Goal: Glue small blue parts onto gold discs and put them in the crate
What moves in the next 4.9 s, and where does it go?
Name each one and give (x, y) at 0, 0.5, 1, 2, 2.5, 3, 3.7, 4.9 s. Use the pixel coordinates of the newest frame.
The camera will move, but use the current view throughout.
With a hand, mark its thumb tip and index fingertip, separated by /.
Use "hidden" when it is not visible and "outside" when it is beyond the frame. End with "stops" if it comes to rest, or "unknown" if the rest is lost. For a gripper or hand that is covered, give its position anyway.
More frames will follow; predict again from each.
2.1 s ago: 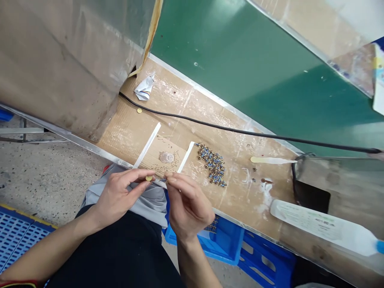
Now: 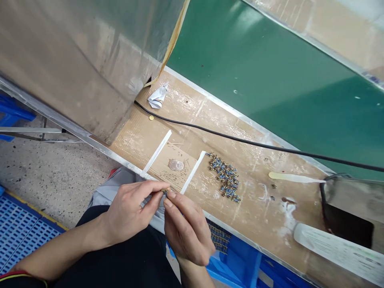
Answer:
left hand: (161, 191)/(170, 187) (161, 191)/(170, 189) (160, 186)/(164, 186) (177, 205)/(176, 189) (180, 208)/(176, 193) (176, 203)/(173, 189) (157, 185)/(155, 173) unknown
right hand: (165, 203)/(167, 202) (174, 196)/(175, 191) (172, 188)/(169, 190) (213, 232)/(210, 228) (178, 222)/(182, 223) (177, 223)/(181, 224) (236, 195)/(229, 194) unknown

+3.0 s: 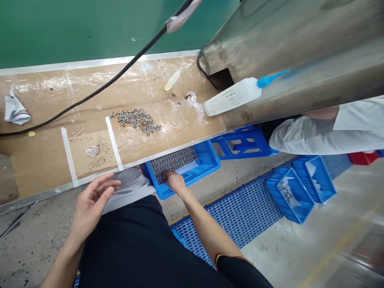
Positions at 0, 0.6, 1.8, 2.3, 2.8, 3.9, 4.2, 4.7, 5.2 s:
left hand: (113, 186)/(112, 174) (83, 192)/(83, 181) unknown
right hand: (161, 180)/(165, 178) (150, 136)/(149, 138) unknown

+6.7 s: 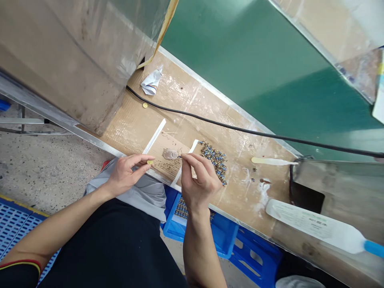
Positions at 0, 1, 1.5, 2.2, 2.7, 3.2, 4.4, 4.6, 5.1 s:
small gold disc: (150, 162) (162, 175) (163, 177) (163, 181) (165, 183) (167, 189) (168, 194) (172, 203) hidden
small blue and gold part: (179, 157) (168, 175) (168, 177) (164, 182) (168, 185) (166, 193) (168, 196) hidden hidden
left hand: (149, 166)/(154, 160) (164, 180)/(174, 171) (164, 180)/(173, 172) (161, 183)/(175, 172) (162, 184)/(178, 176) (162, 189)/(181, 173) (169, 191)/(176, 170) (172, 197)/(180, 179) (167, 192)/(165, 174)
right hand: (186, 160)/(181, 155) (174, 180)/(172, 177) (173, 180)/(170, 178) (172, 187)/(167, 184) (168, 195)/(169, 194) (164, 204)/(163, 206) (172, 197)/(180, 195) (172, 201)/(177, 200) (205, 220)/(202, 217)

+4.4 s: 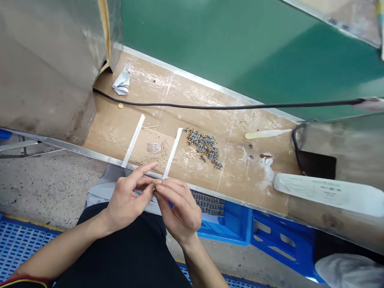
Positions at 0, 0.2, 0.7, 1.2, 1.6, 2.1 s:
small gold disc: (154, 189) (161, 197) hidden hidden hidden hidden
left hand: (156, 186)/(160, 164) (161, 191)/(168, 173) (156, 187)/(156, 170) (157, 190)/(155, 171) (155, 188)/(154, 170) (148, 181)/(149, 169)
right hand: (161, 192)/(160, 187) (163, 196)/(162, 193) (213, 211)/(210, 209) (181, 205)/(186, 206) (180, 206)/(185, 207) (195, 214)/(196, 218)

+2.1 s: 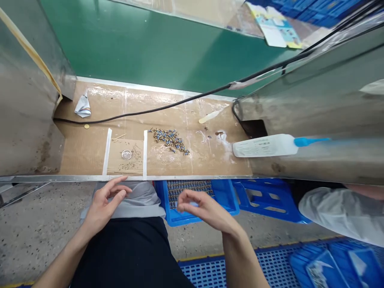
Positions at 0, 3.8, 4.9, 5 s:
small gold disc: hidden (99, 185) (109, 169) (109, 170)
left hand: (126, 188)/(128, 178) (92, 190)/(109, 178) (111, 171)/(113, 164) (112, 171)/(113, 164)
right hand: (177, 204)/(180, 208) (144, 149)/(145, 136) (135, 157)/(129, 157) (135, 157)/(129, 157)

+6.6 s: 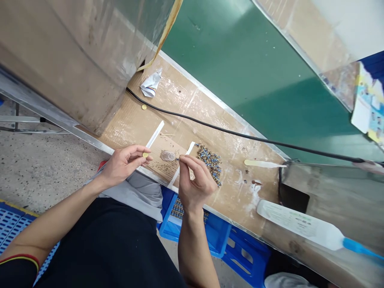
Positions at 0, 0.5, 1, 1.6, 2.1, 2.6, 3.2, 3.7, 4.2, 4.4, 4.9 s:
small gold disc: (146, 155) (146, 155) (151, 165) (155, 173) (155, 174) (156, 176) (159, 181) (162, 186) (168, 182) (173, 193) hidden
small blue and gold part: (177, 158) (176, 159) (182, 162) (161, 173) (160, 173) (159, 176) (157, 188) (162, 190) (167, 186) hidden hidden
left hand: (149, 159)/(151, 152) (149, 159)/(151, 153) (154, 169)/(154, 162) (157, 176)/(161, 169) (157, 176)/(162, 170) (156, 179)/(161, 172) (155, 183)/(163, 181) (157, 184)/(171, 175) (169, 183)/(173, 177) (174, 190)/(178, 185) (180, 199)/(177, 180)
right hand: (183, 162)/(179, 158) (182, 161)/(177, 158) (185, 164)/(183, 161) (165, 176)/(164, 173) (165, 176)/(163, 174) (163, 182)/(163, 181) (158, 195)/(159, 197) (164, 184)/(167, 183) (171, 189)/(176, 187) (176, 196)/(180, 196) (182, 218)/(180, 214)

